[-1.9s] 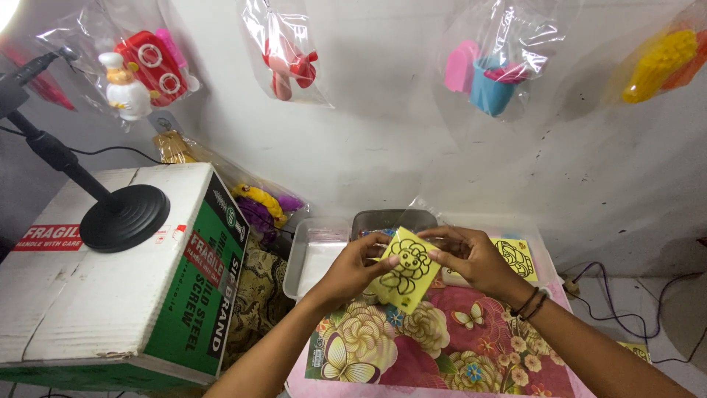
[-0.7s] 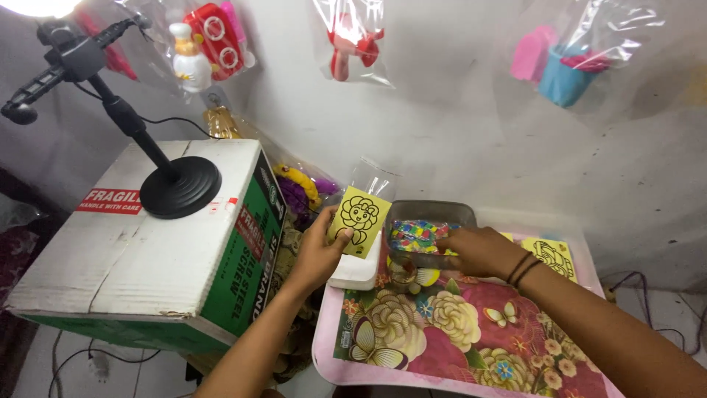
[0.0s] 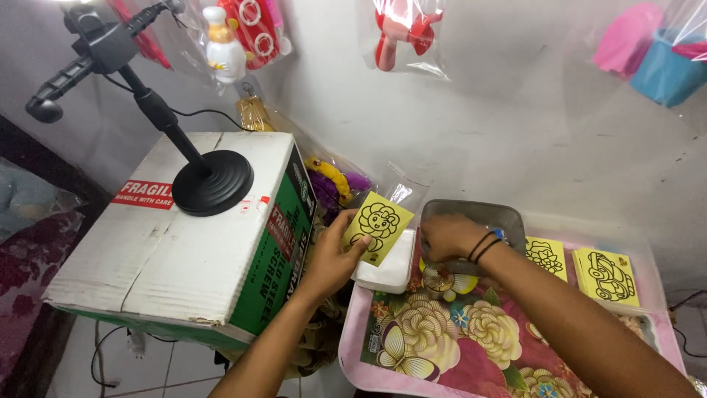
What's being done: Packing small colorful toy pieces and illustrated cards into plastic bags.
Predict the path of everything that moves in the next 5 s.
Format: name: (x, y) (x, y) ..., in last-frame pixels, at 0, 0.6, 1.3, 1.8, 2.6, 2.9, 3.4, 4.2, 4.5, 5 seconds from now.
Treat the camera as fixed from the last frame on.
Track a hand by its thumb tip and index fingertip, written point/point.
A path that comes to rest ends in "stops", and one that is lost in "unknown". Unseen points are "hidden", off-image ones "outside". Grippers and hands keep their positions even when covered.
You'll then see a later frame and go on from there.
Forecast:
yellow flower card in a clear plastic bag: (378, 228) (399, 234) (419, 236) (435, 241) (467, 270) (472, 287) (475, 310) stops
left hand: (368, 240)/(368, 217) (389, 245)/(389, 223) (409, 249)/(413, 224) (424, 253)/(428, 229) (455, 276)/(456, 254) (461, 285)/(463, 264) (466, 301)/(470, 284) (469, 286)/(470, 290) (473, 288)/(469, 294) (479, 288)/(473, 294)
right hand: (430, 250)/(434, 243) (449, 279)/(451, 273) (475, 291)/(470, 288) (492, 314)/(488, 304) (558, 248)/(555, 242) (545, 262)/(539, 250) (535, 266)/(531, 256) (507, 275)/(505, 263) (503, 272)/(502, 262) (507, 265)/(505, 260)

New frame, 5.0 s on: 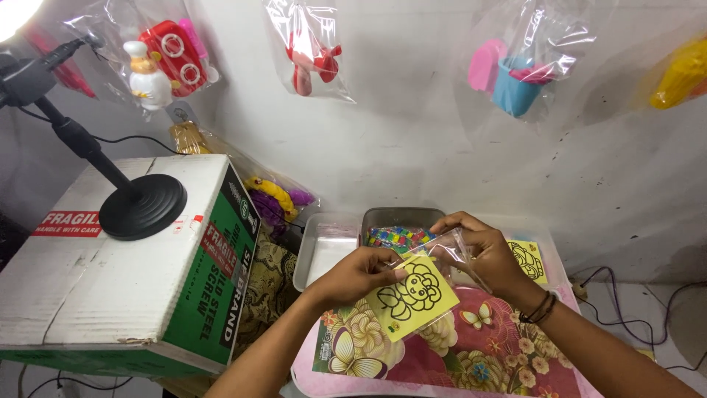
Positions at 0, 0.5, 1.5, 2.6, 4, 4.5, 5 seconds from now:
yellow flower card in a clear plastic bag: (412, 294) (412, 292) (412, 300) (379, 265) (357, 269) (358, 270) (371, 279)
small strip of multicolored pieces: hidden hidden hidden hidden hidden (423, 238) (445, 241)
left hand: (409, 275)/(405, 281) (405, 272)/(402, 278) (406, 280)/(404, 283) (372, 257)/(374, 250) (347, 260)/(350, 257) (350, 261)/(350, 257) (365, 268)/(365, 263)
right hand: (435, 254)/(434, 250) (440, 256)/(434, 250) (429, 266)/(410, 242) (458, 234)/(451, 231) (420, 266)/(406, 245) (427, 251)/(413, 221) (454, 237)/(453, 203)

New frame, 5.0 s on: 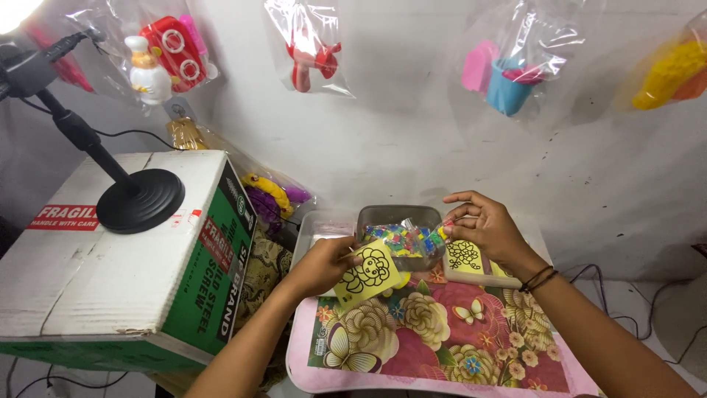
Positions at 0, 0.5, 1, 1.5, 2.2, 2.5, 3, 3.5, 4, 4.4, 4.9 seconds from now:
yellow flower card in a clear plastic bag: (366, 273) (392, 286) (411, 286) (405, 279) (398, 290) (399, 292) (402, 289) (405, 285) (408, 286) (409, 286) (414, 287)
small strip of multicolored pieces: (439, 235) (451, 248) (433, 275) (419, 277) (412, 292) (411, 295) (406, 288) (397, 295) (404, 296) stops
left hand: (360, 262)/(360, 258) (384, 270)/(388, 268) (403, 269)/(406, 270) (402, 289)/(401, 263) (397, 301)/(398, 271) (398, 306)/(401, 274) (396, 298)/(402, 268) (398, 288)/(402, 264) (401, 286)/(405, 269) (403, 277)/(409, 270) (407, 295)/(414, 271)
right hand: (447, 231)/(446, 198) (462, 241)/(459, 215) (446, 257)/(443, 235) (441, 256)/(439, 233) (433, 280)/(426, 269) (422, 293)/(435, 294) (417, 287)/(429, 288) (411, 290)/(411, 277) (419, 291)/(414, 266) (419, 290)/(410, 271) (418, 295)/(418, 270)

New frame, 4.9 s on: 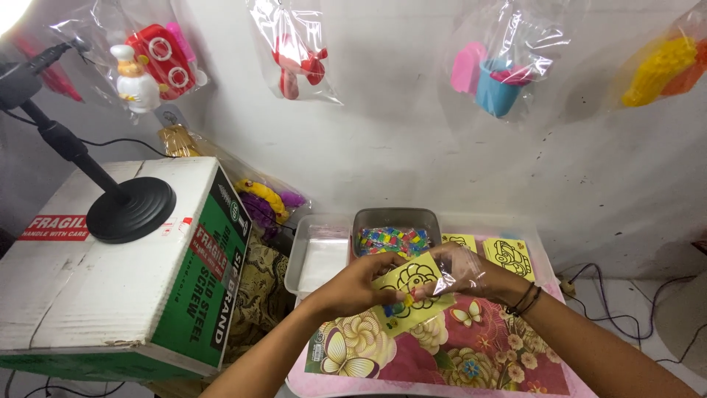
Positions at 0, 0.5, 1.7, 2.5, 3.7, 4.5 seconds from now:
yellow flower card in a clear plastic bag: (410, 291) (398, 266) (409, 271) (422, 264) (447, 277) (452, 274)
small strip of multicolored pieces: (404, 302) (396, 280) (420, 287) (430, 276) (456, 291) (462, 288)
left hand: (403, 298)/(409, 275) (394, 282)/(391, 251) (381, 244)/(387, 245) (395, 247)/(399, 240) (425, 250)/(424, 233) (429, 253)/(422, 238)
right hand: (413, 298)/(415, 273) (485, 198)/(458, 208) (434, 250)/(429, 230) (447, 253)/(441, 235) (472, 258)/(474, 253) (478, 264)/(480, 231)

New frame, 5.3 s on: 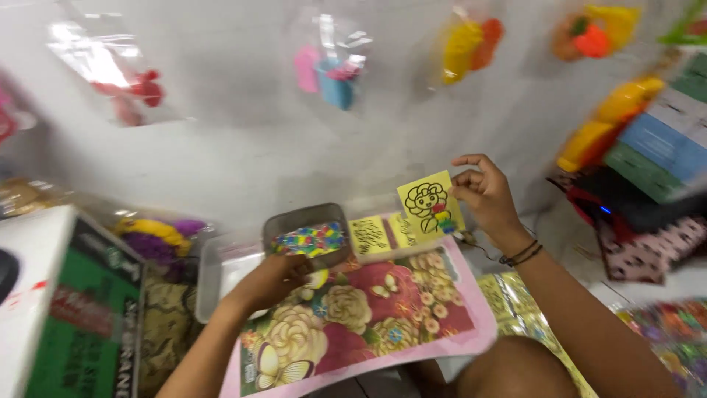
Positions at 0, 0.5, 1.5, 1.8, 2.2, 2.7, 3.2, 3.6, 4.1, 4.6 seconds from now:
yellow flower card in a clear plastic bag: (431, 206) (558, 251) (519, 293) (504, 280) (494, 282) (493, 279) (490, 274) hidden hidden hidden
small strip of multicolored pieces: (444, 218) (567, 265) (528, 304) hidden hidden hidden hidden hidden hidden hidden
empty clear plastic bag: hidden hidden hidden hidden hidden hidden hidden hidden (229, 280) (221, 297)
left hand: (303, 281)/(308, 274) (280, 270)/(288, 263) (212, 302)/(227, 285) (219, 287)/(228, 278) (219, 296)/(233, 287) (248, 310)/(255, 301) (239, 299)/(242, 293) (195, 287)/(195, 276) (232, 298)/(231, 290) (237, 325)/(230, 319)
right hand: (449, 190)/(452, 165) (586, 241)/(591, 226) (535, 283)/(536, 280) (520, 274)/(516, 269) (504, 280)/(501, 276) (508, 276)/(504, 265) (463, 234)/(456, 234) (385, 278)/(378, 262) (308, 299)/(311, 289) (310, 323)/(315, 309)

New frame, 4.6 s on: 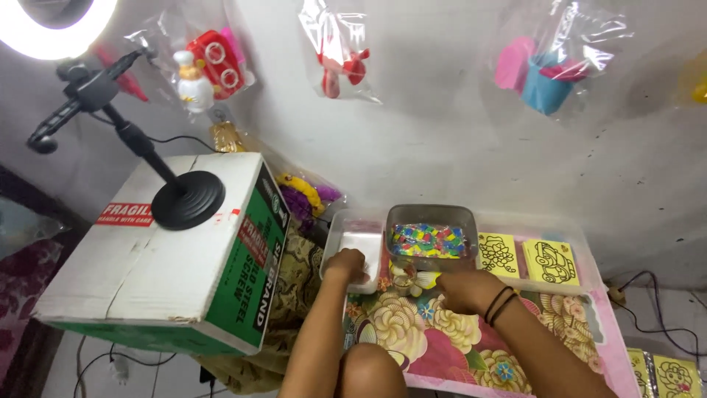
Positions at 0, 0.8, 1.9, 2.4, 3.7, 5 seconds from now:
empty clear plastic bag: (359, 252) (468, 223) (460, 222) stops
left hand: (366, 281)/(360, 273) (476, 273)/(476, 259) (458, 234)/(450, 235) (450, 218)/(451, 233) (448, 231)/(440, 236) (446, 236)/(440, 237)
right hand: (443, 306)/(447, 295) (452, 227)/(481, 187) (473, 230)/(470, 228) (474, 224)/(477, 227) (509, 214)/(506, 228) (529, 254)/(539, 258)

